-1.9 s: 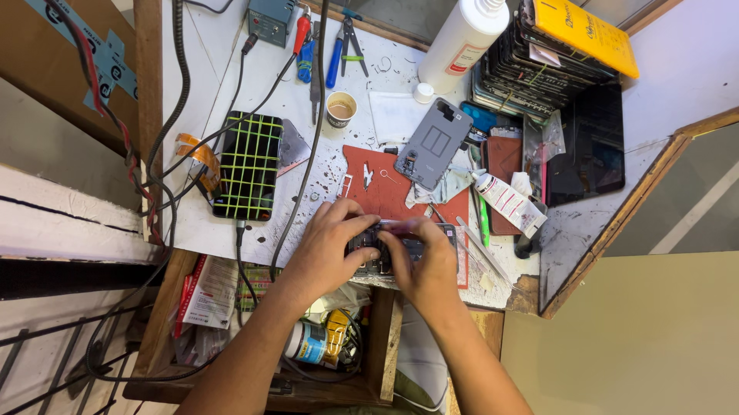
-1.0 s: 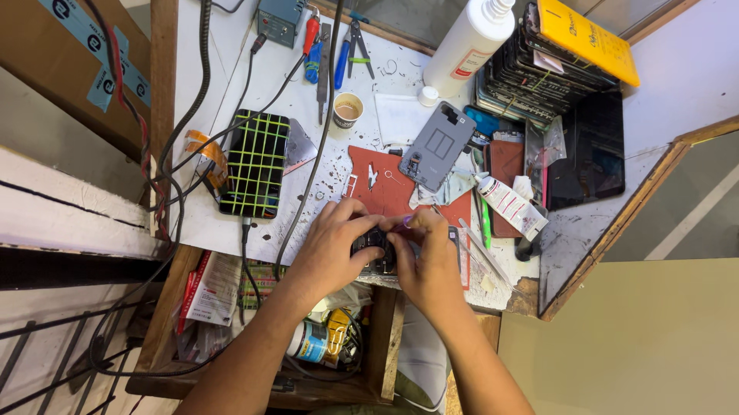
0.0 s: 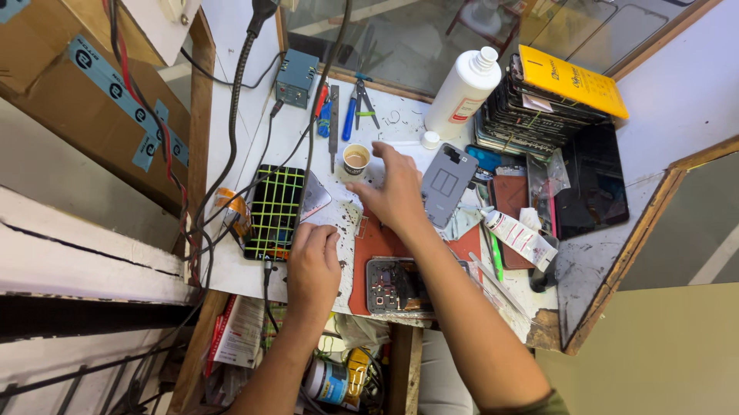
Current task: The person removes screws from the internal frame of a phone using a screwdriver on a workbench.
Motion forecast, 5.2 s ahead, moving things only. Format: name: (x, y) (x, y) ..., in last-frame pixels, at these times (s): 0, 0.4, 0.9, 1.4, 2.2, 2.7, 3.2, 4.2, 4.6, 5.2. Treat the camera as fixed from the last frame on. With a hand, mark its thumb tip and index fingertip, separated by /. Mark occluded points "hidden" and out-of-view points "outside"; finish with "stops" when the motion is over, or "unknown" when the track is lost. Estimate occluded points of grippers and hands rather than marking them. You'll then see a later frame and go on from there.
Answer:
purple precision screwdriver: (414, 228) (416, 231) (419, 236) (419, 236) (419, 236) (419, 236) (419, 236) (405, 230) (423, 225) (431, 225)
small paper cup of tea: (356, 160) (361, 157) (439, 324) hidden hidden hidden (383, 154) (371, 140) stops
left hand: (333, 233)/(334, 229) (332, 231)/(331, 227) (328, 228)/(328, 224) (329, 220)/(329, 217) (320, 292)/(320, 289) (322, 228)/(321, 225) (325, 230)/(324, 225) (341, 233)/(340, 225) (390, 227)/(395, 219) (406, 234)/(410, 230)
right hand: (351, 187)/(374, 144) (344, 173)/(362, 145) (416, 344)/(448, 282) (464, 234)/(504, 165) (459, 192)/(473, 142) (470, 337)/(463, 287) (371, 174)/(381, 134) (407, 235)/(410, 227) (400, 232)/(397, 224) (413, 234)/(410, 235)

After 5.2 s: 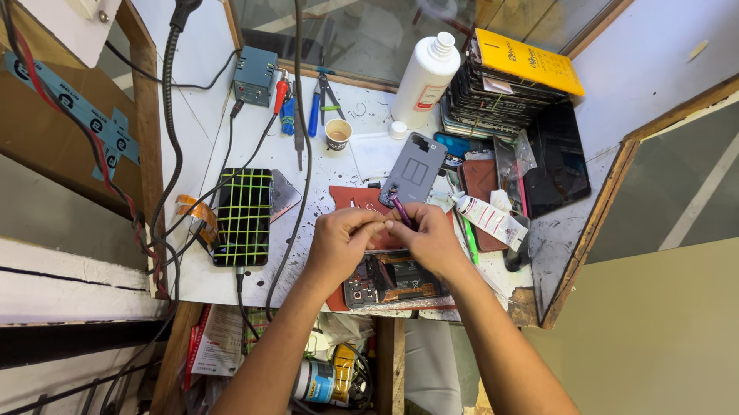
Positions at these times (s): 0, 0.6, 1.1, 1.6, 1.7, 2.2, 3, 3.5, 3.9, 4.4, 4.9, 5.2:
purple precision screwdriver: (401, 211) (402, 212) (396, 215) (398, 222) (397, 214) (382, 202) (398, 208) (375, 210) (373, 205) (372, 210) (401, 207) (402, 208)
left hand: (379, 224)/(383, 219) (369, 228)/(370, 227) (375, 233)/(372, 227) (372, 228)/(367, 230) (374, 227)/(366, 228) (366, 223)/(360, 224) (357, 219)/(352, 218) (363, 226)/(357, 225) (363, 222)/(357, 222) (344, 217)/(338, 219) (362, 228)/(359, 229) (364, 231)/(363, 232)
right hand: (387, 223)/(385, 225) (397, 222)/(402, 223) (388, 222)/(390, 225) (384, 231)/(381, 224) (384, 227)/(381, 221) (377, 213)/(381, 213) (387, 219)/(388, 212) (371, 220)/(370, 215) (368, 216)/(364, 206) (371, 216)/(371, 206) (408, 191)/(394, 209) (401, 203)/(395, 210)

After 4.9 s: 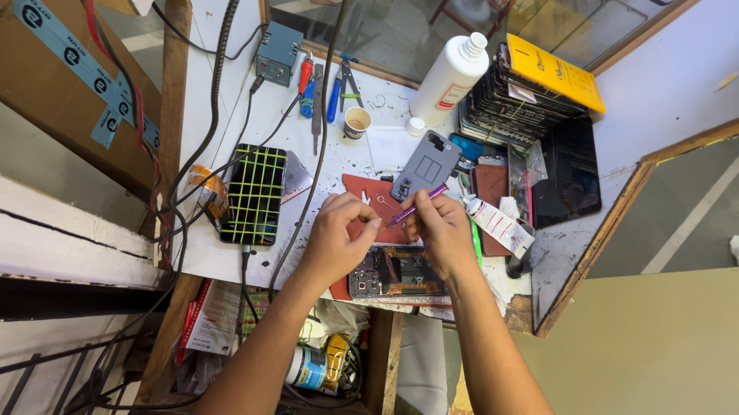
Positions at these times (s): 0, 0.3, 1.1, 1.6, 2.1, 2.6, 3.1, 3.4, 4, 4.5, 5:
purple precision screwdriver: (417, 206) (417, 208) (456, 215) (442, 209) (446, 219) (440, 228) (441, 227) (438, 228) (419, 245) stops
left hand: (374, 224)/(371, 224) (376, 226)/(375, 227) (385, 236)/(392, 217) (375, 239)/(389, 220) (393, 237)/(390, 218) (397, 242)/(392, 235) (395, 242)/(386, 239) (400, 246)/(394, 236) (374, 311)/(377, 250) (372, 309)/(376, 254) (373, 305)/(377, 250)
right hand: (424, 192)/(407, 208) (415, 202)/(407, 209) (441, 215)/(444, 210) (427, 213)/(434, 204) (435, 223)/(441, 214) (426, 235)/(438, 220) (428, 234)/(439, 219) (424, 234)/(434, 221) (405, 254)/(439, 241) (396, 252)/(427, 236) (389, 248)/(421, 234)

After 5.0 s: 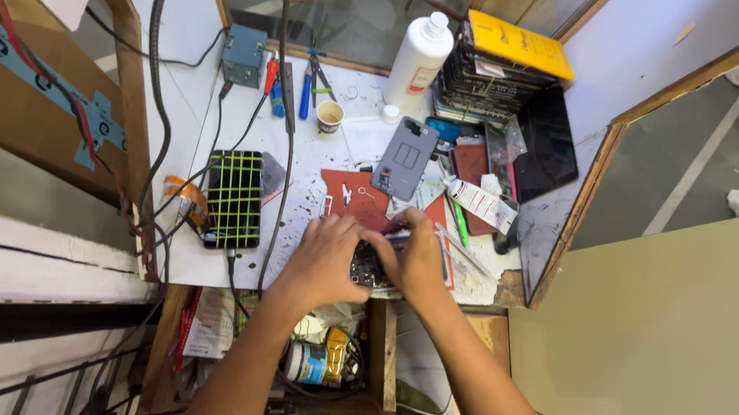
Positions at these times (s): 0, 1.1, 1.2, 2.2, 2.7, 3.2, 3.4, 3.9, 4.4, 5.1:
purple precision screwdriver: (398, 232) (399, 181) (406, 186) (404, 220) (412, 254) (401, 259) (399, 255) (404, 255) (396, 257) (418, 197)
left hand: (363, 292)/(361, 238) (365, 257)/(351, 216) (350, 235)/(341, 209) (358, 240)/(359, 235) (368, 304)/(365, 232) (367, 295)/(367, 233) (367, 294)/(367, 232) (370, 294)/(368, 231) (366, 295)/(367, 232) (365, 256)/(356, 228)
right hand: (373, 235)/(401, 219) (386, 191)/(419, 172) (391, 193)/(429, 174) (389, 232)/(430, 213) (399, 260)/(438, 249) (384, 267)/(415, 255) (383, 266)/(399, 246) (378, 261)/(399, 246) (376, 265)/(401, 252) (401, 205)/(435, 187)

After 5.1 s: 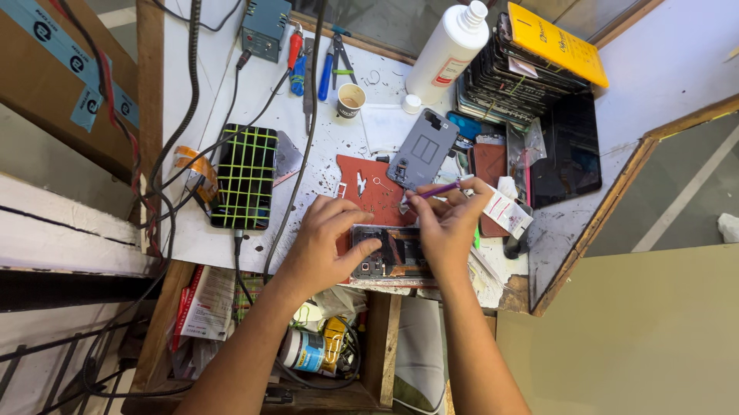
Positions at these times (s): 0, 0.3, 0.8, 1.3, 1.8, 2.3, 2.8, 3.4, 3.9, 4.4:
purple precision screwdriver: (435, 191) (435, 209) (426, 221) (408, 239) (389, 242) (383, 249) (380, 249) (431, 187) (427, 201) (416, 214)
left hand: (377, 247)/(370, 217) (380, 240)/(377, 218) (379, 239)/(374, 233) (371, 291)/(377, 219) (370, 290)/(378, 223) (368, 288)/(376, 228) (367, 288)/(374, 224) (369, 290)/(374, 223) (371, 234)/(366, 207) (368, 232)/(362, 227)
right hand: (417, 197)/(454, 182) (422, 214)/(463, 199) (407, 230)/(451, 215) (391, 248)/(434, 230) (380, 256)/(395, 235) (376, 256)/(398, 244) (371, 255)/(389, 248) (417, 193)/(456, 180) (415, 207)/(455, 192) (402, 223)/(445, 206)

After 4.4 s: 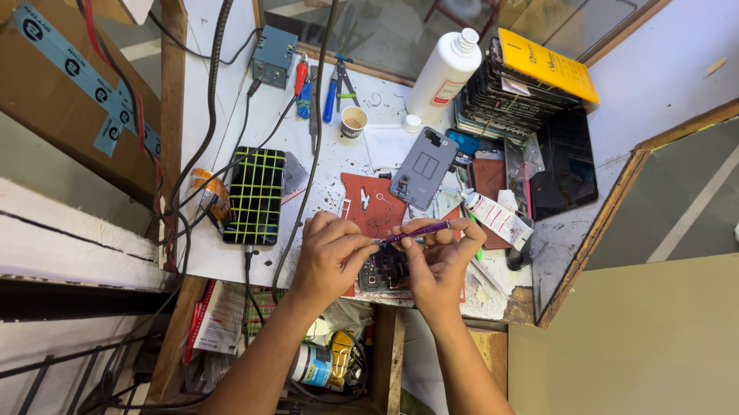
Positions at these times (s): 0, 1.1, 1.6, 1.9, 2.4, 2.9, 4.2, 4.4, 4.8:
purple precision screwdriver: (418, 232) (382, 236) (386, 241) (389, 237) (419, 205) (414, 207) (406, 232) (410, 233) (397, 231)
left hand: (373, 249)/(367, 245) (370, 304)/(371, 239) (369, 302)/(370, 238) (369, 303)/(368, 237) (368, 306)/(367, 238) (360, 243)/(355, 224) (367, 251)/(362, 246) (376, 298)/(368, 217) (372, 304)/(371, 215)
right hand: (406, 241)/(445, 223) (368, 247)/(391, 232) (370, 250)/(386, 238) (370, 248)/(395, 232) (398, 214)/(436, 197) (402, 214)/(439, 198) (392, 239)/(431, 223) (392, 241)/(431, 228) (382, 246)/(408, 233)

